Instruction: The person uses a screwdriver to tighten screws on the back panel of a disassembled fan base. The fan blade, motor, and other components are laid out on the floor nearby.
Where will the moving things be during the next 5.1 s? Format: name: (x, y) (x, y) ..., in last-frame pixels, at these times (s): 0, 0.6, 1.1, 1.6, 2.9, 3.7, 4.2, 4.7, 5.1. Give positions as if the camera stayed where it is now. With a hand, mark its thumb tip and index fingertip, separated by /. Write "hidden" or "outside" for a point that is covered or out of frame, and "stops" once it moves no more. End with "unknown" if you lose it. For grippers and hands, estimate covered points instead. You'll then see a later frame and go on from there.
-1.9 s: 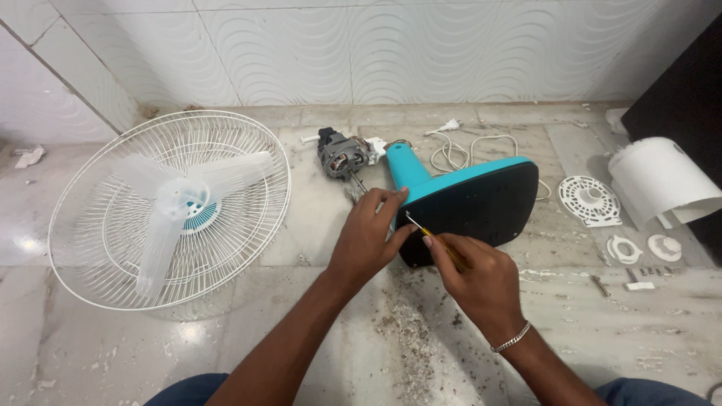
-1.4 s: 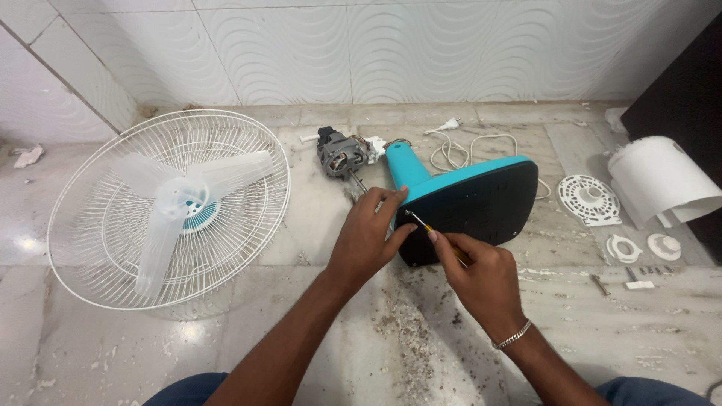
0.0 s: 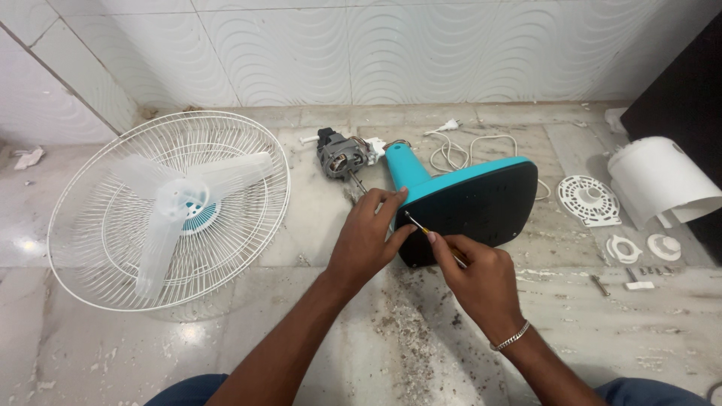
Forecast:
right hand: (433, 240)/(440, 243) (431, 241)/(443, 233) (437, 238)/(449, 232) (435, 239)/(442, 249) (437, 243)/(449, 232) (433, 242)/(440, 257) (432, 242)/(439, 262) (435, 236)/(437, 252) (433, 237)/(440, 249)

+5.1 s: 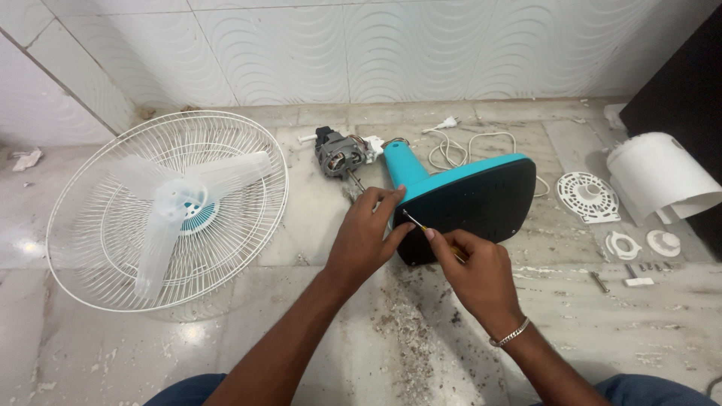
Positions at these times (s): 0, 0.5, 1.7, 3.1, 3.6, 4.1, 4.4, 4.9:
right hand: (431, 235)/(438, 247) (433, 240)/(444, 231) (429, 237)/(432, 257) (426, 244)/(441, 231) (430, 246)/(442, 238) (428, 247)/(431, 246) stops

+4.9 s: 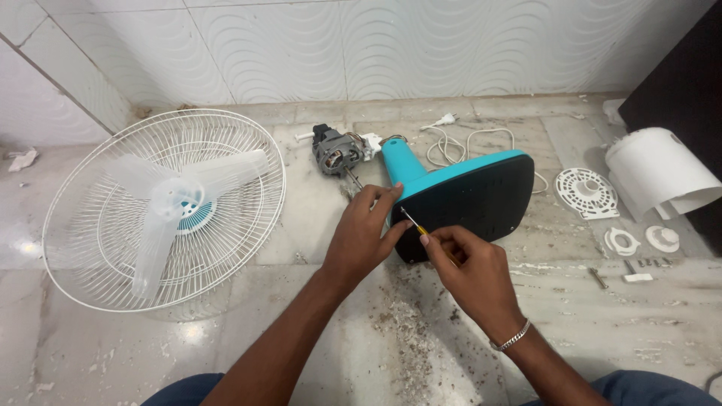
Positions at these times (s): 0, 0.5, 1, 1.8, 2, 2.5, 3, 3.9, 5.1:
yellow-handled screwdriver: (432, 240) (428, 238) (425, 240) (429, 231) (432, 231) (503, 256) (519, 280) hidden (512, 288)
right hand: (427, 241)/(433, 240) (426, 239)/(420, 244) (431, 232)/(410, 245) (431, 246)/(427, 223) (442, 247)/(426, 219) (502, 266)/(510, 261) (515, 277)/(518, 270) (434, 227)/(439, 223) (411, 217)/(418, 211)

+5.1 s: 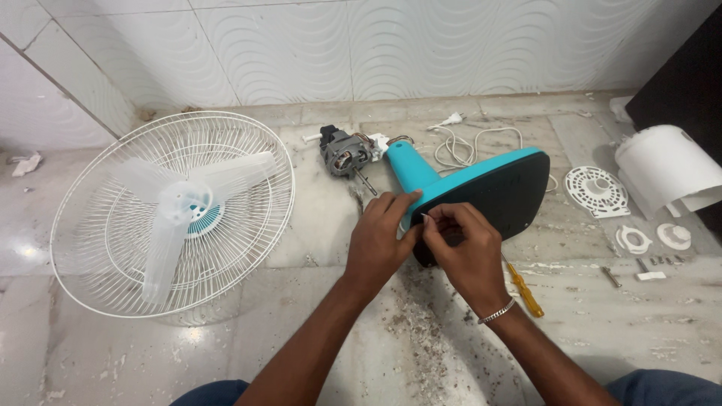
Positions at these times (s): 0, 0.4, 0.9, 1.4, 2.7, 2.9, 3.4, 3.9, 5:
small silver screw: (424, 215) (452, 213) (587, 212) hidden hidden hidden hidden hidden hidden
left hand: (421, 228)/(418, 192) (426, 229)/(414, 192) (421, 224)/(412, 188) (421, 226)/(411, 189) (423, 227)/(413, 188) (422, 227)/(413, 189) (422, 227)/(413, 188) (421, 227)/(412, 188) (416, 220)/(407, 181)
right hand: (426, 221)/(432, 214) (455, 218)/(459, 209) (595, 218)/(598, 204) (659, 263)/(662, 254) (604, 260)/(616, 256) (623, 253)/(632, 254) (614, 257)/(618, 251) (616, 247)/(618, 240) (512, 281)/(506, 268)

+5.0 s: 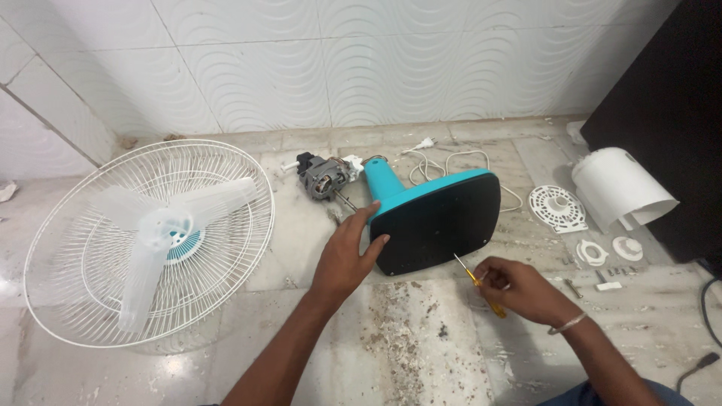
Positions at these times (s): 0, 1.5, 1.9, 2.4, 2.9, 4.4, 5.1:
yellow-handled screwdriver: (481, 286) (549, 230) (539, 228) (525, 231) (518, 235) (479, 202) (447, 221)
left hand: (386, 237)/(376, 201) (381, 269)/(370, 248) (349, 253)/(354, 243) (384, 275)/(371, 246) (388, 244)/(380, 224) (385, 230)/(377, 182) (390, 238)/(379, 186)
right hand: (481, 291)/(476, 280) (555, 222)/(546, 221) (509, 227)/(509, 230) (504, 223)/(504, 215) (499, 229)/(492, 228) (477, 210)/(485, 199) (442, 223)/(446, 203)

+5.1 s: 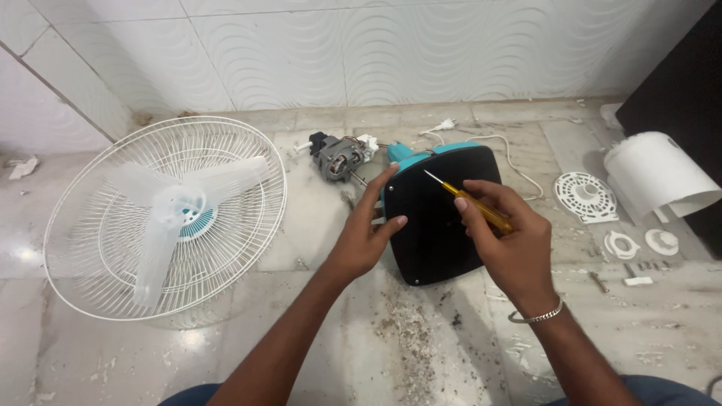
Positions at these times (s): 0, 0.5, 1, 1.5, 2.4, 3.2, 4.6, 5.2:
yellow-handled screwdriver: (468, 201) (494, 196) (484, 203) (469, 202) (432, 218) (418, 214) (436, 212) (435, 213)
right hand: (462, 205)/(467, 184) (481, 202)/(487, 185) (474, 204)/(477, 195) (464, 208)/(468, 191) (428, 226)/(433, 204) (411, 222)/(419, 202) (428, 219)/(432, 201) (427, 221)/(431, 201)

